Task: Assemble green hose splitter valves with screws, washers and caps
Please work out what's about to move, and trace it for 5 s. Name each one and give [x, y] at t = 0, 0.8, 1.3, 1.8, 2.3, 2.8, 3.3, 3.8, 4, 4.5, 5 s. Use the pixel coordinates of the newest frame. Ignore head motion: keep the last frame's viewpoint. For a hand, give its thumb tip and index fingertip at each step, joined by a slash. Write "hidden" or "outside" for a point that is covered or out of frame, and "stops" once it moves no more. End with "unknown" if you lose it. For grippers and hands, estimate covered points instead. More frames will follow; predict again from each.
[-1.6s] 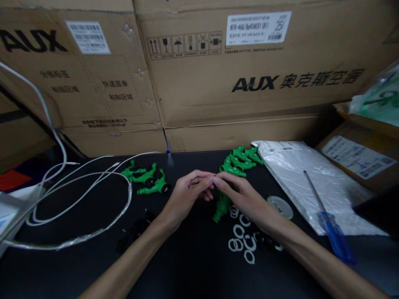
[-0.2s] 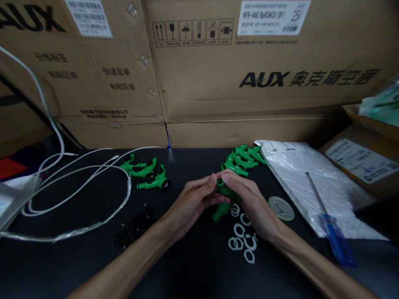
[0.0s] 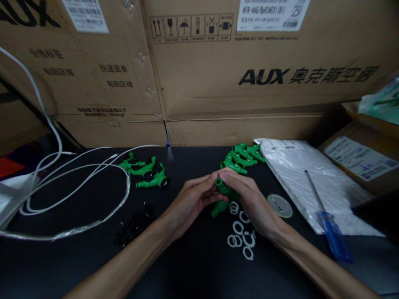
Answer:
green Y-shaped hose splitter: [224, 194] [227, 168] [238, 166] [240, 159] [231, 163] [226, 184] [222, 184] [220, 185] [219, 183] [220, 180] [219, 180]
small black O-ring: hidden hidden hidden [222, 176] [214, 170] hidden hidden hidden hidden [220, 180] [220, 181]
left hand: [219, 174]/[226, 183] [214, 171]/[215, 166] [254, 241]/[257, 235] [225, 179]/[220, 179] [215, 170]/[220, 165] [217, 175]/[223, 172] [218, 174]/[223, 175] [220, 175]/[223, 167] [221, 176]/[229, 171] [220, 179]/[232, 177] [220, 182]/[229, 179]
right hand: [221, 174]/[218, 191] [229, 168]/[230, 159] [234, 159]/[236, 160] [238, 157]/[244, 156] [228, 163]/[234, 146] [216, 176]/[203, 176] [216, 178]/[204, 176] [219, 177]/[204, 183] [220, 178]/[204, 179] [221, 180]/[204, 173] [222, 185]/[203, 173]

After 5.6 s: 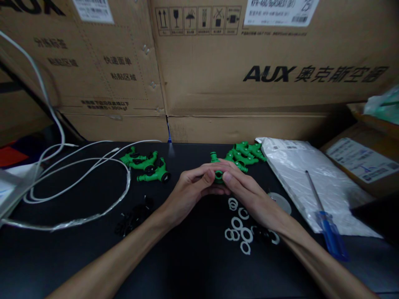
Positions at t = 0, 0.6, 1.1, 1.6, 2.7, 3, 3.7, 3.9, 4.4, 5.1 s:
green Y-shaped hose splitter: [218, 173] [216, 173] [223, 165] [233, 160] [234, 152] [232, 152] [213, 150] [208, 161] [203, 170] [207, 165]
white washer: [237, 223] [237, 223] [237, 223] [237, 223] hidden hidden [195, 153] [190, 156] [191, 158] [204, 166]
left hand: [217, 170]/[230, 171] [216, 169]/[226, 173] [212, 165]/[223, 164] [214, 171]/[213, 162] [246, 230]/[241, 223] [248, 237]/[240, 223] [200, 161]/[194, 162] [194, 164]/[187, 162] [194, 165]/[193, 152] [201, 172]/[209, 154]
right hand: [222, 175]/[203, 169] [220, 173]/[204, 171] [222, 172]/[222, 148] [224, 168]/[229, 146] [236, 156]/[233, 148] [233, 158]/[230, 150] [210, 160]/[207, 150] [202, 169]/[200, 160] [197, 178]/[195, 169] [205, 168]/[200, 163]

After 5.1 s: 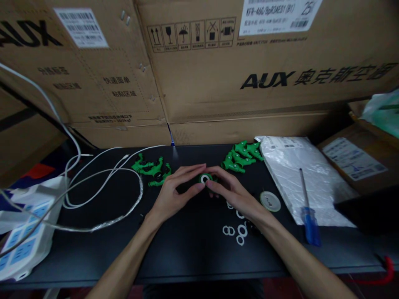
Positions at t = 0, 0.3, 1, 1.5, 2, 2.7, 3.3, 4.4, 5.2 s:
green Y-shaped hose splitter: [208, 179] [209, 178] [206, 179] [205, 180] [206, 181] [203, 178] [202, 179] [196, 180] [198, 183]
black threaded cap: hidden hidden hidden hidden hidden hidden [252, 197] [214, 177] [212, 181]
left hand: [203, 185]/[208, 169] [202, 182]/[205, 172] [200, 180]/[202, 175] [201, 181]/[200, 177] [203, 181]/[200, 178] [197, 172]/[204, 181] [195, 170]/[202, 174] [200, 172]/[201, 178] [205, 176]/[202, 172]
right hand: [206, 183]/[201, 175] [206, 183]/[204, 173] [204, 185]/[201, 174] [203, 186]/[200, 175] [202, 190]/[198, 175] [208, 179]/[203, 171] [251, 200]/[246, 191] [214, 184]/[212, 171] [212, 190]/[209, 177]

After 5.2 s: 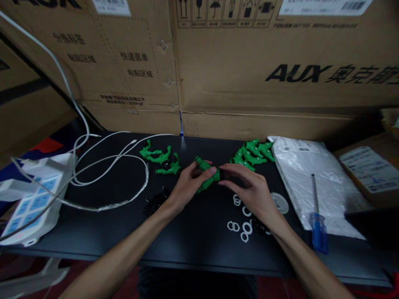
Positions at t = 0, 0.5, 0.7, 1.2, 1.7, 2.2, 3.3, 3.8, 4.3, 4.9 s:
black threaded cap: [223, 174] [222, 175] [223, 176] [223, 176] [222, 177] [221, 178] [216, 180] stops
left hand: [217, 169]/[212, 164] [216, 167]/[213, 164] [217, 169]/[214, 165] [217, 169]/[215, 165] [218, 170]/[215, 166] [216, 167]/[215, 166] [209, 162]/[212, 168] stops
right hand: [221, 183]/[220, 169] [222, 184]/[219, 170] [222, 185]/[221, 171] [228, 178]/[223, 172] [221, 185]/[219, 171] [222, 186]/[219, 174] [218, 191]/[216, 177] stops

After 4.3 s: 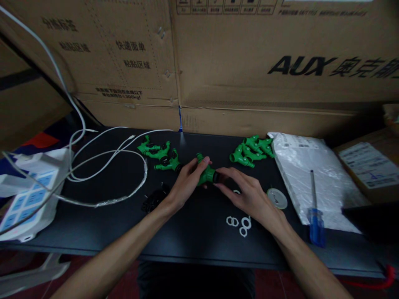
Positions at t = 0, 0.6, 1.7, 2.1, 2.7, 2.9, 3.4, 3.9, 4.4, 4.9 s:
green Y-shaped hose splitter: [206, 172] [206, 172] [208, 177] [207, 180] [207, 181] [207, 179] [204, 176] stops
small white washer: [229, 220] [229, 220] [231, 220] [221, 185] [217, 183] [217, 180] [215, 179] [213, 178] [214, 184] [213, 184]
left hand: [210, 158]/[212, 165] [211, 158]/[213, 165] [214, 161]/[219, 170] [213, 162]/[219, 172] [213, 163]/[218, 176] [213, 162]/[219, 174] [209, 157]/[214, 173] stops
right hand: [218, 186]/[216, 173] [218, 187]/[215, 173] [232, 221]/[225, 215] [224, 188]/[219, 177] [223, 189]/[217, 174] [219, 178]/[213, 170] [214, 177]/[211, 170] [211, 178]/[212, 172] [214, 183]/[212, 174] [211, 182]/[213, 176]

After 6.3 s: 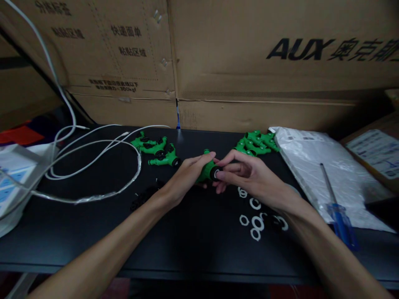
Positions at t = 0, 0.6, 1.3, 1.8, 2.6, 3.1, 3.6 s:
green Y-shaped hose splitter: [208, 169] [208, 171] [207, 167] [207, 167] [210, 148] [216, 152] [218, 153]
black threaded cap: [215, 174] [215, 175] [214, 172] [214, 172] [226, 155] stops
small white washer: [217, 174] [216, 175] hidden hidden [226, 155] stops
left hand: [216, 152]/[219, 172] [217, 156]/[219, 171] [213, 151]/[219, 161] [212, 150]/[218, 161] [215, 152]/[212, 149] [213, 153]/[207, 151] [215, 152]/[215, 155]
right hand: [215, 177]/[220, 170] [213, 179]/[222, 175] [214, 173]/[222, 173] [213, 171]/[221, 172] [218, 165]/[218, 148] [223, 159]/[218, 147] [223, 158]/[218, 148]

